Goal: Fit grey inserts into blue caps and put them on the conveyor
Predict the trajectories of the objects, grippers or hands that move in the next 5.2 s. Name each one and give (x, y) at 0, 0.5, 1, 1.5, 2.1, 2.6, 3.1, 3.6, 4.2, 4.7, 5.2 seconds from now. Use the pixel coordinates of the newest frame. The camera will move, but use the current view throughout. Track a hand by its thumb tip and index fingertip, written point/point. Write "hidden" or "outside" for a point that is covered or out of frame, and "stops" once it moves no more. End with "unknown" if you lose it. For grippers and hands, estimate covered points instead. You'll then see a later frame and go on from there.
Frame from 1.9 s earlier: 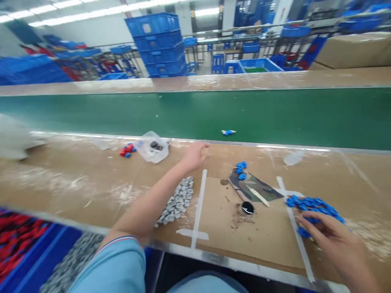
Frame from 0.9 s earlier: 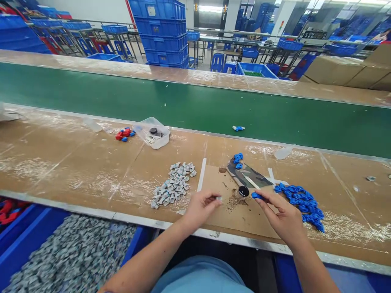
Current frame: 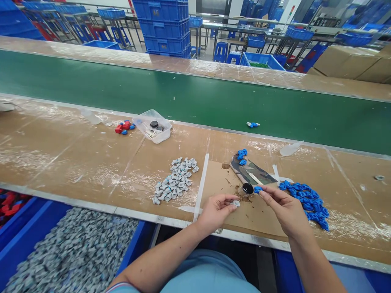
blue cap: (258, 190) (239, 204) (239, 208) (241, 204) (242, 211) (243, 209) (247, 211) (225, 155) (224, 149) stops
grey insert: (236, 203) (234, 205) (235, 209) (237, 204) (238, 212) (239, 210) (244, 213) (222, 154) (222, 150) stops
blue cap: hidden (292, 210) (292, 210) (292, 210) (292, 210) (292, 210) (292, 210) (292, 209) (285, 201) (261, 193) (252, 189)
left hand: (240, 208)/(239, 199) (242, 210)/(237, 199) (243, 214)/(237, 199) (242, 208)/(237, 203) (243, 218)/(241, 217) (245, 213)/(241, 211) (246, 217)/(242, 215) (221, 156)/(221, 157) (195, 170)/(199, 172) (236, 203)/(239, 200) (244, 206)/(241, 200)
right hand: (260, 193)/(256, 187) (245, 209)/(238, 202) (243, 213)/(238, 208) (244, 210)/(240, 204) (247, 216)/(240, 215) (246, 215)/(243, 210) (248, 216)/(242, 214) (296, 215)/(288, 205) (283, 205)/(281, 198) (263, 198)/(260, 188) (258, 193)/(252, 187)

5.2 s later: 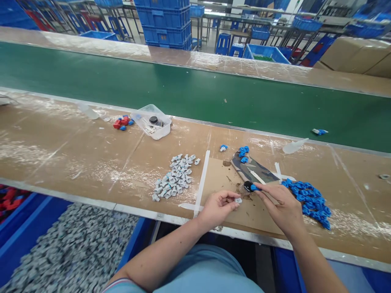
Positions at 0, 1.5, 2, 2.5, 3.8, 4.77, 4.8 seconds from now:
blue cap: (254, 187) (244, 205) (224, 149) stops
grey insert: (238, 200) (240, 207) (220, 149) stops
blue cap: hidden hidden hidden hidden (258, 185) (241, 203) (241, 203)
left hand: (245, 205)/(241, 198) (244, 208)/(240, 198) (218, 155)/(221, 147) (194, 166)/(196, 164) (237, 201)/(238, 194) (241, 209)/(238, 199) (242, 209)/(238, 198)
right hand: (260, 191)/(253, 185) (248, 211)/(244, 207) (296, 190)/(293, 187) unknown

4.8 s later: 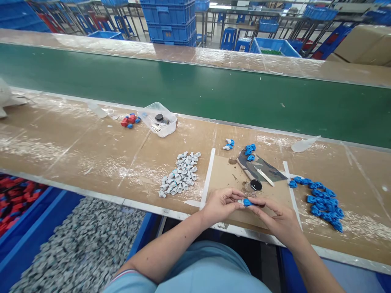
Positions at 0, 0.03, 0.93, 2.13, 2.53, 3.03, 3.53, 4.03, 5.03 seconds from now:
blue cap: (247, 202) (247, 202) (248, 202) (249, 210) (250, 207) (250, 212) (248, 210) (248, 212) (248, 220)
grey insert: (241, 201) (241, 201) (243, 202) (243, 209) (243, 206) (244, 211) (242, 210) (244, 212) (243, 217)
left hand: (248, 207)/(245, 197) (248, 208)/(244, 197) (250, 207)/(246, 204) (249, 213)/(248, 211) (250, 211)/(247, 208) (247, 214)/(249, 212) (249, 215)/(246, 213) (245, 214)/(239, 226) (246, 221)/(248, 217)
right hand: (251, 206)/(247, 201) (251, 206)/(247, 201) (255, 208)/(248, 203) (258, 213)/(247, 207) (255, 212)/(250, 206) (258, 218)/(248, 211) (253, 216)/(246, 210) (252, 217)/(247, 213) (252, 226)/(252, 218)

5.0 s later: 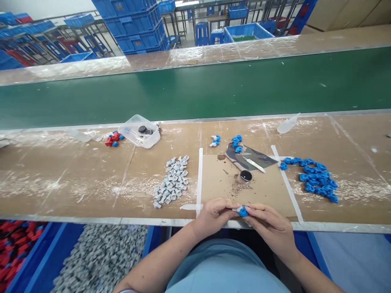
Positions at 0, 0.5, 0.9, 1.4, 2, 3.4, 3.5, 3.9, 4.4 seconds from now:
blue cap: (243, 212) (244, 210) (216, 152) (214, 144) stops
grey insert: (237, 211) (240, 209) (211, 153) hidden hidden hidden hidden hidden hidden
blue cap: hidden hidden hidden (283, 168) (285, 169) (249, 177) (251, 175) (247, 188) (241, 198)
grey insert: hidden hidden hidden hidden hidden (235, 191) (235, 190) (237, 192) (236, 199)
left hand: (239, 214)/(242, 209) (239, 211)/(244, 211) (217, 152)/(214, 157) (189, 168)/(191, 166) (190, 180)/(192, 181) (239, 195)/(237, 189) (239, 195)/(237, 189) (240, 198)/(235, 186) (243, 205)/(240, 190)
right hand: (247, 217)/(245, 210) (248, 218)/(245, 212) (290, 170)/(286, 165) (280, 173)/(275, 167) (286, 167)/(281, 165) (254, 180)/(247, 173) (256, 179)/(250, 172) (250, 191)/(246, 183) (246, 201)/(238, 199)

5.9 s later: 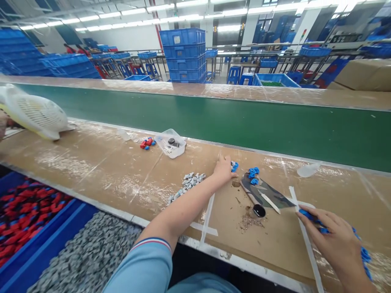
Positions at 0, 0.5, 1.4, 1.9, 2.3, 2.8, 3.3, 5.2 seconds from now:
blue cap: (235, 167) (242, 137) hidden hidden hidden hidden hidden hidden
blue cap: hidden hidden (288, 225) (268, 213) (264, 212) (269, 216) (249, 228) (232, 171)
grey insert: hidden hidden hidden (234, 229) (241, 226) (245, 224) (243, 227) (229, 169)
left hand: (237, 176)/(231, 161) (245, 141)/(237, 136) (195, 203)/(200, 207) (241, 230)/(241, 228) (243, 228)/(246, 225) (250, 230)/(246, 218) (249, 234)/(247, 219) (193, 205)/(198, 206)

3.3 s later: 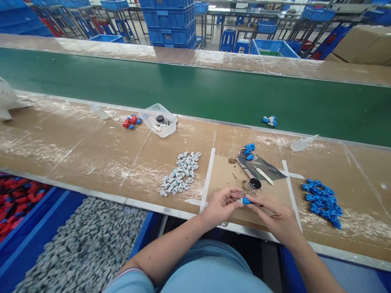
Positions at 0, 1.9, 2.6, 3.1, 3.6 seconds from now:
blue cap: (246, 200) (231, 147) stops
grey insert: (241, 200) (227, 146) stops
blue cap: hidden (298, 188) (260, 185) (262, 189) (247, 201)
left hand: (246, 205)/(243, 193) (190, 184)/(194, 184) (238, 202)/(243, 196) (248, 201)/(244, 196) (250, 207)/(246, 197)
right hand: (251, 204)/(245, 199) (291, 188)/(290, 183) (266, 188)/(260, 183) (265, 191)/(260, 187) (252, 205)/(247, 199)

